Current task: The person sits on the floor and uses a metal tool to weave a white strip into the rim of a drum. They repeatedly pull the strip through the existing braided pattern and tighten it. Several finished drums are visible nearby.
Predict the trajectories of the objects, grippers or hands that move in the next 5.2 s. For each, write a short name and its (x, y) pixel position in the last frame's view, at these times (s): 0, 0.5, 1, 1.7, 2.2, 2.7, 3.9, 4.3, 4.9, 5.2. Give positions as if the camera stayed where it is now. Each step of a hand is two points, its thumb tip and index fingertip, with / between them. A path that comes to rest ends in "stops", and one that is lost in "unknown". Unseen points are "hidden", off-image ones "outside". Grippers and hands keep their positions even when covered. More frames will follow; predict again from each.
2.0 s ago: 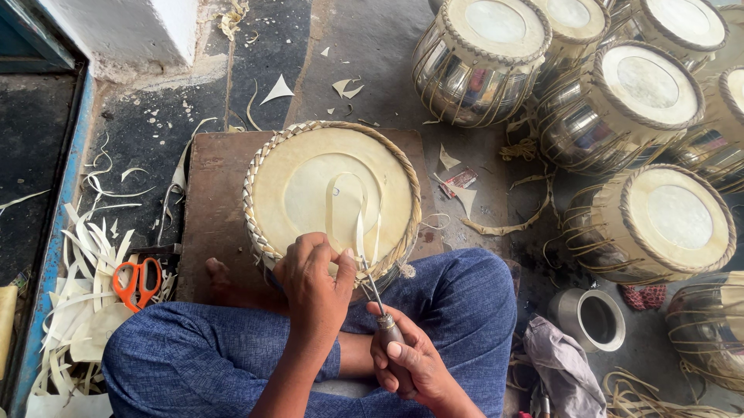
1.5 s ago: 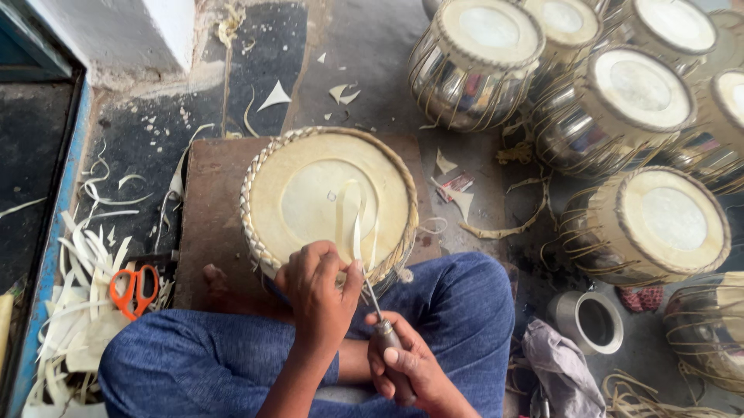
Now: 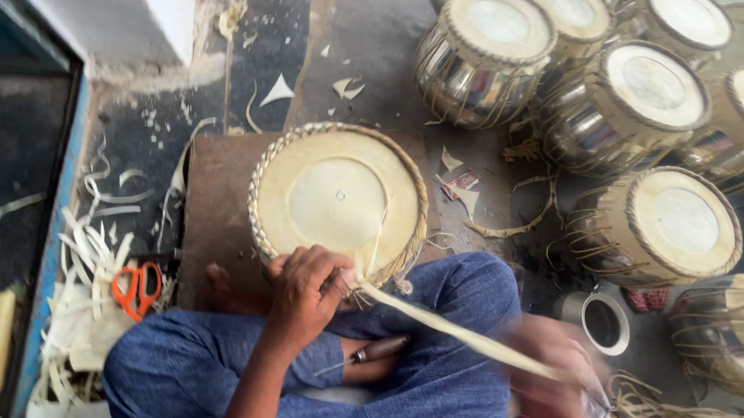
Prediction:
metal awl with wooden handle: (370, 353) (370, 353) (370, 353) (505, 267) (398, 214) (392, 211) (419, 347) (406, 350) (398, 355) (398, 355)
white rawhide lacing strip: (465, 334) (426, 326) (403, 332) (403, 332) (403, 332) (403, 332) (403, 332) (403, 332) (380, 330) (382, 333)
left hand: (351, 272)/(349, 267) (364, 304)/(355, 281) (357, 304)/(350, 286) (370, 306)/(360, 290) (366, 299)/(355, 287) (366, 298)/(356, 288) (373, 292)/(361, 278) (378, 299)/(365, 285) (387, 265)/(387, 260) (388, 278)/(393, 272)
right hand: (492, 328)/(487, 345) (406, 297)/(398, 296) (394, 339)/(400, 330) (532, 286)/(517, 247) (460, 216)/(473, 192) (403, 213)/(426, 179) (415, 374)/(417, 328) (420, 362)/(394, 323) (457, 299)/(420, 306) (421, 296)/(415, 303)

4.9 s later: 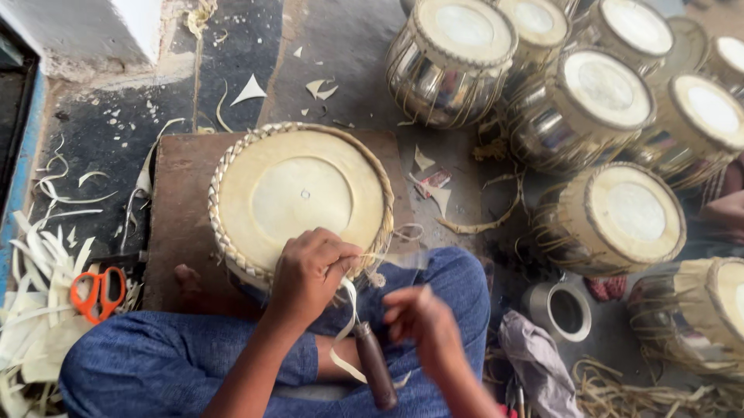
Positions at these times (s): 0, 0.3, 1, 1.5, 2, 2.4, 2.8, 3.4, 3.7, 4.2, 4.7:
metal awl with wooden handle: (369, 348) (369, 348) (369, 348) (368, 348) (366, 349) (366, 347) (365, 345) (461, 350) (339, 371) (346, 357) (346, 357)
white rawhide lacing strip: (346, 325) (350, 328) (351, 330) (352, 317) (352, 313) (352, 312) (352, 312) (402, 311) (373, 317) (371, 326) (387, 326)
left hand: (355, 262)/(355, 256) (356, 275)/(360, 268) (327, 268)/(323, 273) (331, 260)/(316, 267) (331, 258)/(318, 265) (330, 257)/(318, 264) (338, 261)/(326, 266) (337, 272)/(325, 271) (321, 276)/(316, 273) (322, 278)/(317, 276) (317, 304)/(324, 281)
right hand: (426, 293)/(391, 302) (390, 292)/(385, 299) (401, 324)/(382, 294) (361, 352)/(353, 319) (362, 352)/(352, 319) (361, 352)/(352, 319) (359, 353)/(349, 320) (456, 380)/(441, 330) (362, 368)/(347, 358) (353, 294)/(345, 311) (401, 301)/(385, 324)

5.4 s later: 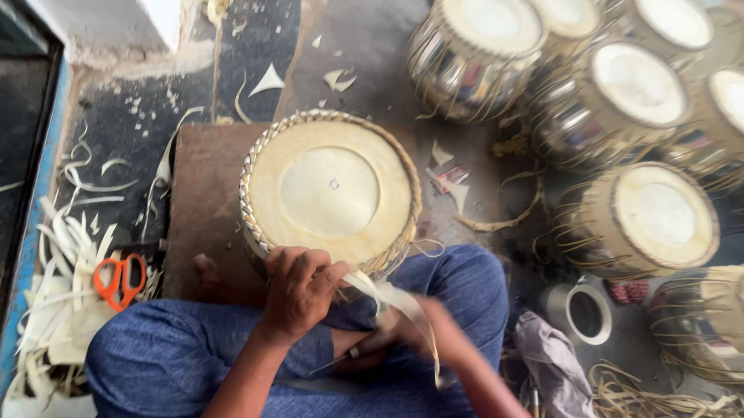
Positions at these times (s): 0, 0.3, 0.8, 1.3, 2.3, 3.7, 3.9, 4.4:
metal tabla drum with partly braided rim: (330, 200) (328, 204) (323, 186) (315, 167) (321, 188) (338, 197) (338, 197) (338, 204)
metal awl with wooden handle: (363, 348) (357, 358) (407, 242) (392, 192) (382, 269) hidden (390, 293) (390, 293)
white rawhide lacing strip: (407, 305) (400, 276) (428, 118) (428, 118) (428, 118) (354, 242) (352, 248) (344, 225)
left hand: (348, 276)/(349, 264) (354, 230)/(348, 214) (337, 138)/(322, 145) (334, 127)/(323, 139) (357, 222)/(352, 216) (403, 299)/(390, 274) (405, 295)/(398, 278) (370, 261)/(367, 256)
right hand: (391, 331)/(389, 319) (376, 360)/(365, 333) (409, 264)/(415, 228) (396, 217)/(399, 181) (374, 298)/(381, 255) (400, 299)/(394, 287) (409, 292)/(410, 266) (426, 291)/(427, 279)

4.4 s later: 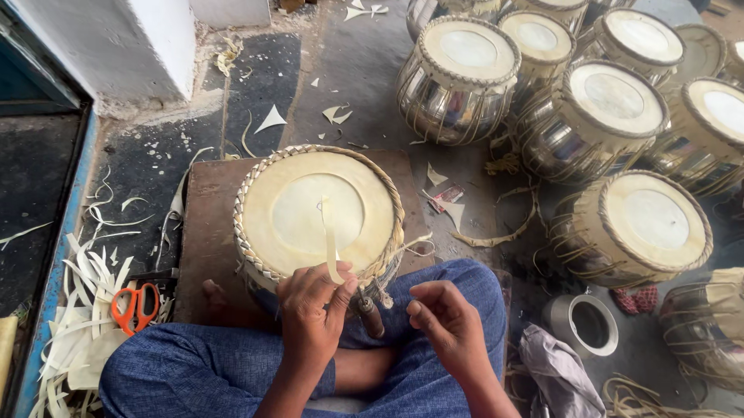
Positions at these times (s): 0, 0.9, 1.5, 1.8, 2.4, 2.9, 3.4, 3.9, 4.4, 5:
metal tabla drum with partly braided rim: (319, 226) (309, 222) (309, 222) (310, 220) (315, 211) (318, 186) (311, 215) stops
metal awl with wooden handle: (369, 311) (369, 311) (369, 311) (369, 311) (346, 290) (345, 342) (344, 379) (358, 366) (371, 364) (371, 364)
white rawhide lacing strip: (331, 246) (317, 250) (320, 252) (315, 256) (288, 171) (353, 253) (353, 253) (353, 253) (353, 253) (369, 308)
left hand: (353, 279)/(350, 274) (343, 277)/(340, 271) (350, 280)/(348, 270) (355, 283)/(352, 274) (339, 221)/(333, 211) (356, 209)/(363, 201) (316, 287)/(312, 285) (216, 197)/(210, 182) (251, 258)/(225, 233) (356, 284)/(360, 269)
right hand: (412, 306)/(413, 294) (397, 315)/(397, 307) (363, 257)/(360, 248) (369, 278)/(370, 269) (343, 294)/(334, 264) (443, 320)/(456, 312) (368, 365)/(359, 350) (365, 354)/(360, 346) (395, 314)/(391, 300) (395, 333)/(401, 327)

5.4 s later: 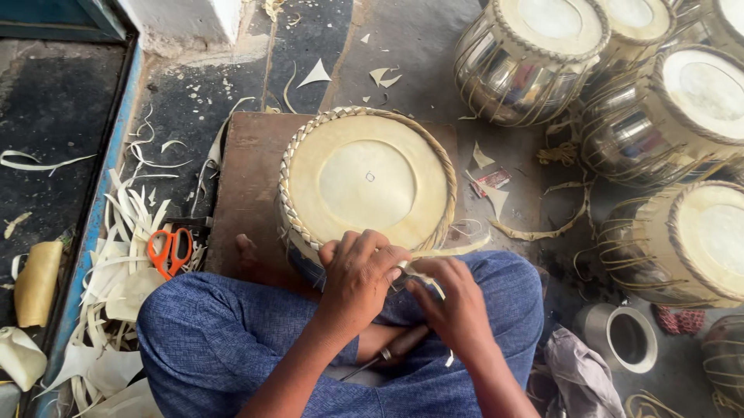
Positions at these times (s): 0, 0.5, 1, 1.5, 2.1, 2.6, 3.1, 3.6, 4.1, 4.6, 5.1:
metal tabla drum with partly braided rim: (367, 195) (366, 184) (371, 184) (368, 192) (359, 178) (360, 172) (356, 170) (358, 173) (357, 172) (355, 175) (358, 188)
metal awl with wooden handle: (395, 348) (395, 348) (395, 348) (387, 349) (462, 300) (442, 247) (445, 250) (451, 253) (431, 245) (414, 245) (409, 306)
white rawhide lacing strip: (424, 281) (440, 245) (430, 259) (414, 205) (414, 205) (414, 205) (414, 205) (414, 205) (414, 205) (414, 205) (442, 254)
left hand: (400, 271)/(408, 255) (397, 267)/(405, 255) (406, 270)/(406, 247) (410, 258)/(408, 249) (392, 176)/(386, 175) (386, 163)/(377, 161) (390, 168)/(380, 164) (419, 201)/(385, 178) (417, 192)/(387, 171) (416, 204)/(386, 181) (397, 244)/(393, 240)
right hand: (410, 283)/(420, 263) (417, 284)/(421, 280) (424, 290)/(434, 276) (397, 341)/(393, 327) (471, 321)/(448, 287) (438, 272)/(451, 233) (443, 276)/(451, 233) (447, 280)/(455, 234) (431, 261)/(434, 229) (410, 274)/(419, 230) (441, 274)/(429, 264)

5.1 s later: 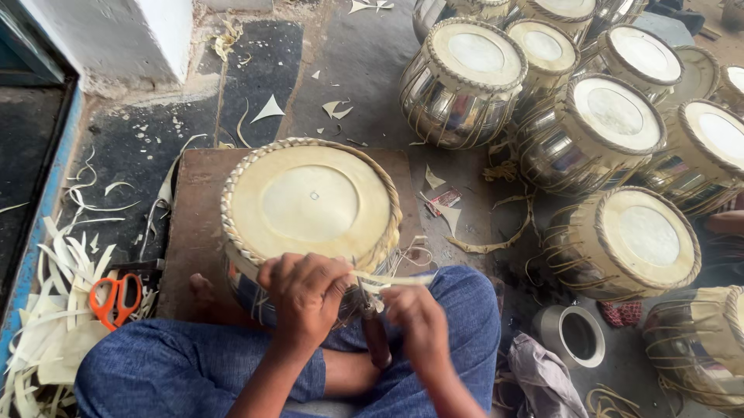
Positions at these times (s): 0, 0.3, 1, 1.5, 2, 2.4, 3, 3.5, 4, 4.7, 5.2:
metal tabla drum with partly braided rim: (310, 223) (321, 226) (322, 228) (325, 226) (318, 225) (318, 222) (316, 222) (322, 210) (314, 218) (314, 222) (309, 222)
metal awl with wooden handle: (373, 329) (373, 329) (373, 329) (373, 329) (373, 329) (373, 329) (373, 329) (374, 319) (338, 371) (362, 373) (362, 373)
white rawhide lacing strip: (393, 280) (370, 296) (363, 301) (383, 299) (371, 291) (364, 288) (342, 278) (394, 279) (394, 279) (355, 284) (356, 299)
left hand: (352, 274)/(348, 270) (357, 283)/(355, 279) (375, 308)/(357, 296) (366, 285)/(359, 285) (352, 281)/(345, 276) (354, 280)/(346, 278) (360, 287)/(354, 281) (364, 258)/(362, 239) (352, 287)/(354, 286) (343, 297)/(354, 281) (341, 310)/(340, 278)
right hand: (402, 298)/(390, 289) (382, 303)/(375, 309) (378, 306)/(359, 288) (392, 282)/(394, 252) (400, 294)/(397, 276) (386, 289)/(382, 277) (377, 283)/(383, 278) (354, 313)/(353, 296) (355, 367)/(346, 362) (350, 310)/(358, 306) (387, 323)/(388, 315)

